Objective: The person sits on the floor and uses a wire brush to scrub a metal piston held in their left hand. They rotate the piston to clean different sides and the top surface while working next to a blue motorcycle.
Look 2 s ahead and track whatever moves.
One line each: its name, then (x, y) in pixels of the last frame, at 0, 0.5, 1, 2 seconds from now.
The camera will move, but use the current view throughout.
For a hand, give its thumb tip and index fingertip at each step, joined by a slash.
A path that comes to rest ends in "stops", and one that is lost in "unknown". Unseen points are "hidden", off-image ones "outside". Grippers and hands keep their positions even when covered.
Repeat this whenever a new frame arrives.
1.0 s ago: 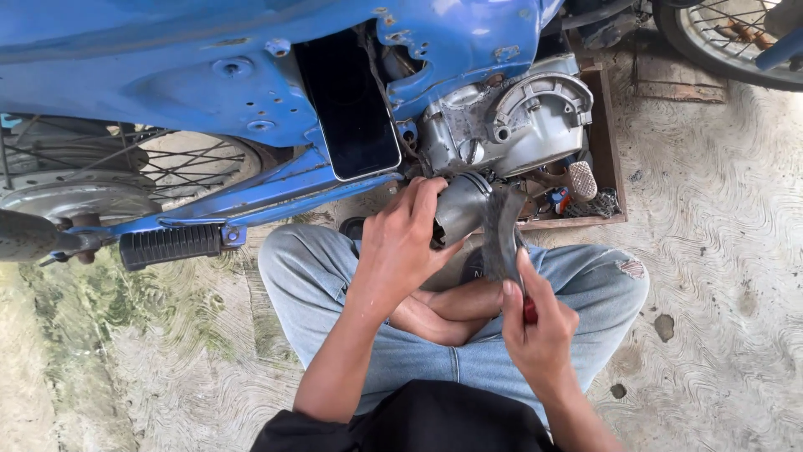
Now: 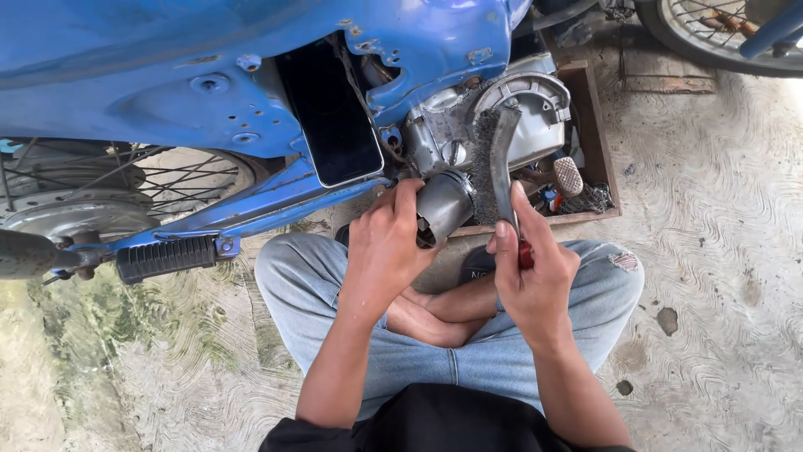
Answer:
wire brush with red handle: (501, 182) (493, 217) (490, 238) (476, 249)
left hand: (443, 240)/(419, 187) (443, 242)/(418, 187) (435, 235)/(417, 181) (417, 231)/(417, 187)
right hand: (505, 219)/(512, 182) (495, 250)/(504, 216) (485, 272)/(499, 242) (484, 286)/(488, 251)

